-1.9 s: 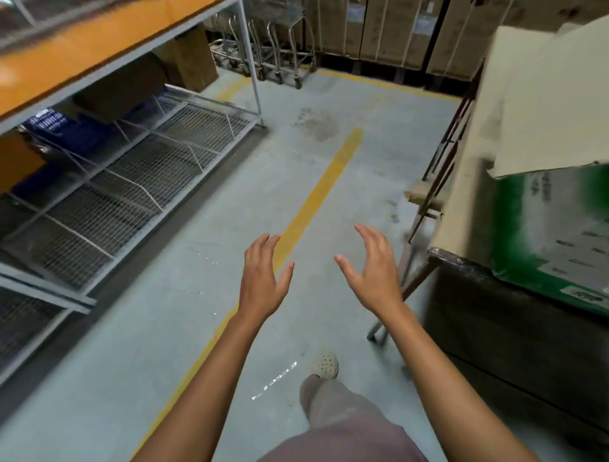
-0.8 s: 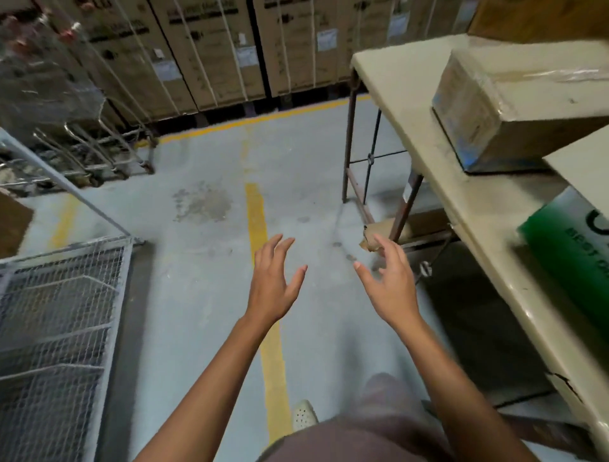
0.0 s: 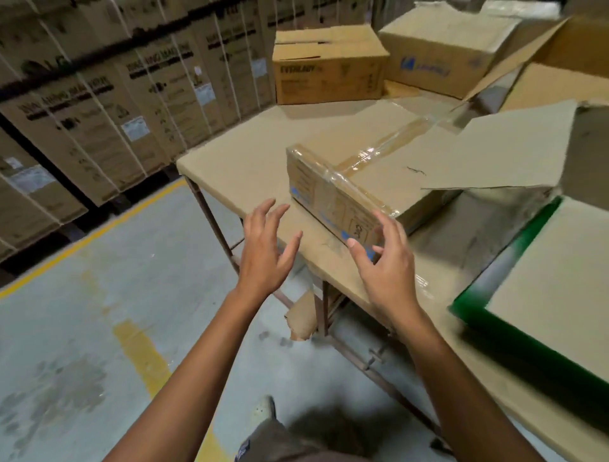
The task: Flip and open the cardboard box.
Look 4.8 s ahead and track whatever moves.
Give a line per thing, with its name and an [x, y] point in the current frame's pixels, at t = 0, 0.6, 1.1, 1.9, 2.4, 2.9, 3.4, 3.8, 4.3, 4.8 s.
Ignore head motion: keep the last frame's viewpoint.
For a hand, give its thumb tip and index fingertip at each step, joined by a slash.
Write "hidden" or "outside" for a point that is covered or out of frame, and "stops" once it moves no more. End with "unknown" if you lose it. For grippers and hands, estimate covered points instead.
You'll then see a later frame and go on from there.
taped light brown cardboard box with blue print: [376, 173] [362, 168] [357, 164] [297, 120] [291, 116] [330, 125] [312, 136] [305, 157] [341, 171] [337, 165]
left hand: [298, 232]/[286, 207] [342, 128]/[341, 109] [327, 141]/[323, 132] [272, 101]/[283, 108] [286, 58]/[298, 68] [312, 74]/[328, 80] [272, 110]/[286, 111] [260, 120]/[278, 134] [302, 128]/[312, 133] [303, 91]/[312, 100]
right hand: [351, 238]/[371, 208] [377, 171]/[398, 162] [373, 174]/[419, 165] [287, 69]/[314, 63] [314, 78]/[325, 71] [366, 75]/[351, 53] [317, 93]/[331, 92] [290, 131]/[310, 135] [330, 150]/[376, 149] [393, 119]/[404, 127]

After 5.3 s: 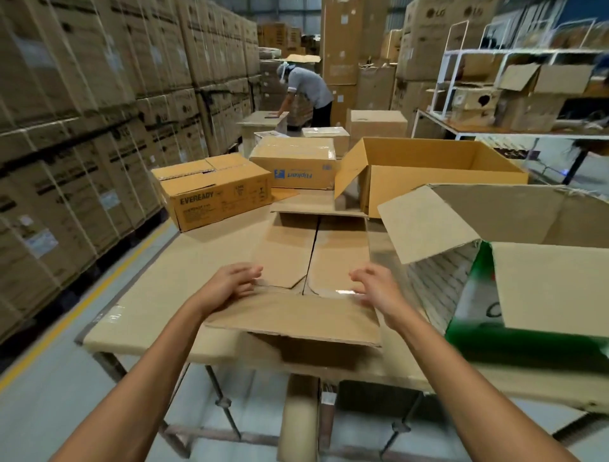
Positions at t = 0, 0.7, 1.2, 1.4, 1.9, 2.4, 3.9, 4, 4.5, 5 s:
taped light brown cardboard box with blue print: [309, 281] [317, 292] [326, 295] [328, 295] [333, 306] [324, 303] [316, 284] [317, 283] [313, 283] [307, 289]
left hand: [258, 268]/[264, 267] [272, 246]/[268, 233] [282, 194]/[286, 192] [286, 176]/[284, 168] [299, 205]/[293, 214] [315, 243]/[317, 235] [257, 258]/[259, 235] [257, 258]/[259, 234] [258, 271]/[253, 246] [255, 282]/[243, 267]
right hand: [352, 272]/[350, 277] [340, 261]/[347, 252] [350, 224]/[358, 201] [354, 222]/[353, 199] [343, 225]/[354, 217] [331, 236]/[342, 230] [387, 226]/[396, 222] [382, 247]/[399, 232] [369, 282]/[375, 268] [342, 291]/[346, 295]

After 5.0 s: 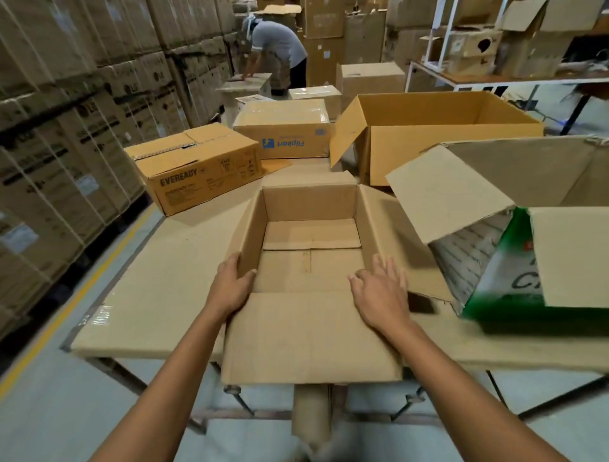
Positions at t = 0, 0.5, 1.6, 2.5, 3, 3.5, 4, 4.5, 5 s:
taped light brown cardboard box with blue print: [309, 267] [313, 259] [118, 135] stops
orange Eveready cardboard box: [195, 168] [195, 168] [195, 168] [195, 168] [195, 168] [190, 171] [197, 181] [198, 191] [196, 182]
left hand: [253, 270]/[238, 254] [246, 304]/[241, 285] outside [11, 223]/[16, 213] [96, 161]/[103, 153] [161, 143]/[164, 138] [170, 149]/[181, 142] [175, 154]/[191, 149] [144, 166]/[171, 168]
right hand: [352, 274]/[356, 276] [325, 296]/[336, 287] outside [41, 229]/[57, 220] [107, 175]/[120, 168] [169, 161]/[194, 162] [167, 167]/[189, 180] [157, 179]/[173, 196] [141, 213]/[143, 208]

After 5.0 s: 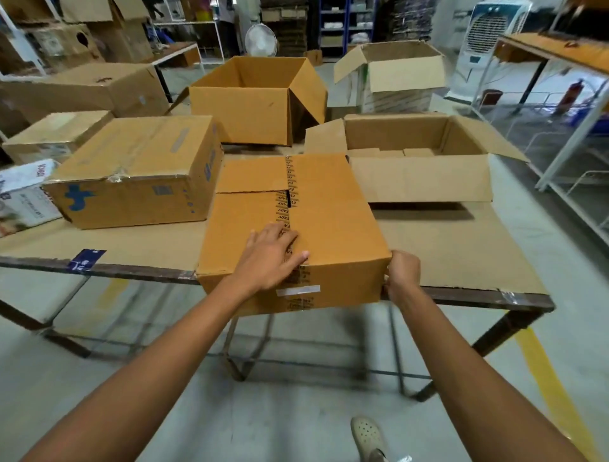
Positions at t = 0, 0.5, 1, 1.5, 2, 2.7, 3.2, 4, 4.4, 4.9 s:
orange Eveready cardboard box: [293, 231] [286, 229] [271, 198] [285, 195] [270, 203] [296, 224] [299, 223] [298, 226] [298, 234] [294, 228]
left hand: [307, 248]/[296, 231] [304, 225]/[287, 211] [240, 155]/[243, 156] [229, 130]/[258, 157] [180, 202]/[206, 204] [210, 206]/[230, 212] [235, 210]/[222, 204] [227, 214]/[243, 217] [273, 256]/[272, 238] [302, 200]/[293, 203]
right hand: [386, 262]/[376, 262] [378, 263]/[355, 271] [339, 157]/[328, 161] [311, 136]/[315, 139] [269, 168]/[268, 159] [286, 229]/[295, 214] [335, 198]/[352, 196] [381, 192]/[369, 208] [336, 231]/[342, 223] [326, 230]/[342, 222]

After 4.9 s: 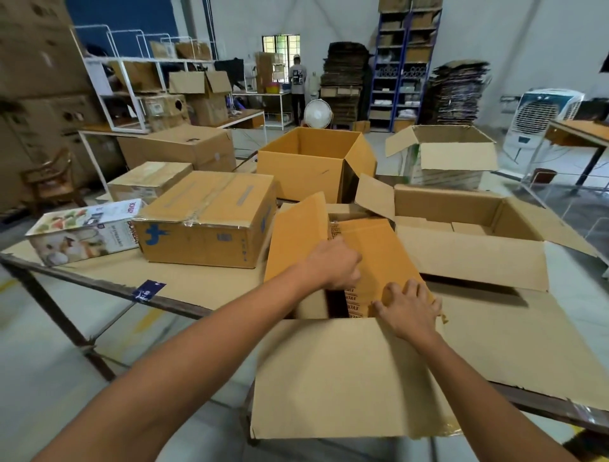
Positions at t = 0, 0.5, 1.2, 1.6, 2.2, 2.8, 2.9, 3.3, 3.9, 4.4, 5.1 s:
orange Eveready cardboard box: [341, 291] [335, 286] [337, 291] [343, 275] [350, 269] [344, 282] [329, 279] [326, 284] [324, 286] [321, 286] [316, 268]
left hand: [357, 269]/[348, 270] [272, 232]/[263, 217] [221, 279]/[201, 281] [230, 265]/[226, 270] [264, 263]/[278, 269] [265, 291]/[259, 285] [259, 285]/[253, 281] [315, 276]/[315, 274] [426, 251]/[424, 248] [432, 281]/[429, 289] [409, 242]/[414, 246]
right hand: [374, 298]/[390, 292] [372, 300]/[387, 290] [252, 322]/[265, 315] [272, 294]/[273, 293] [276, 265]/[275, 259] [295, 297]/[290, 299] [317, 288]/[316, 289] [375, 299]/[383, 294] [451, 238]/[416, 246] [478, 275]/[482, 264] [407, 242]/[397, 239]

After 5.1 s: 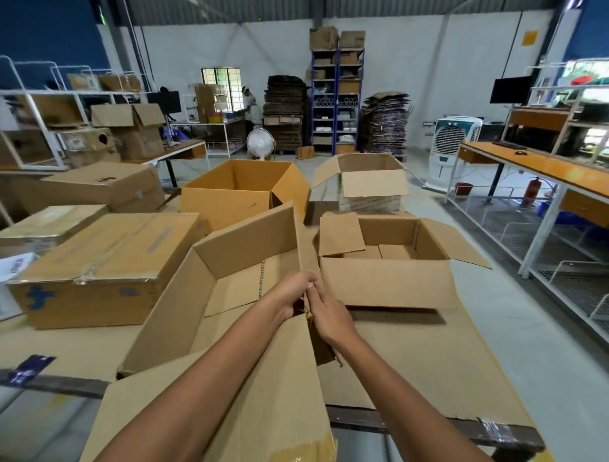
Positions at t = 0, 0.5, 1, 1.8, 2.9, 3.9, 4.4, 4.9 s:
orange Eveready cardboard box: [243, 310] [243, 327] [255, 331] [255, 318] [266, 316] stops
left hand: [314, 281]/[316, 286] [319, 324]/[328, 333] [244, 421]/[244, 378] [208, 428]/[191, 375] outside outside [50, 253]/[43, 245] [55, 260]/[46, 258]
right hand: [308, 283]/[303, 279] [317, 336]/[315, 329] [262, 401]/[276, 363] [261, 423]/[275, 367] outside [54, 284]/[75, 267] [135, 248]/[158, 242] [163, 264]/[144, 273]

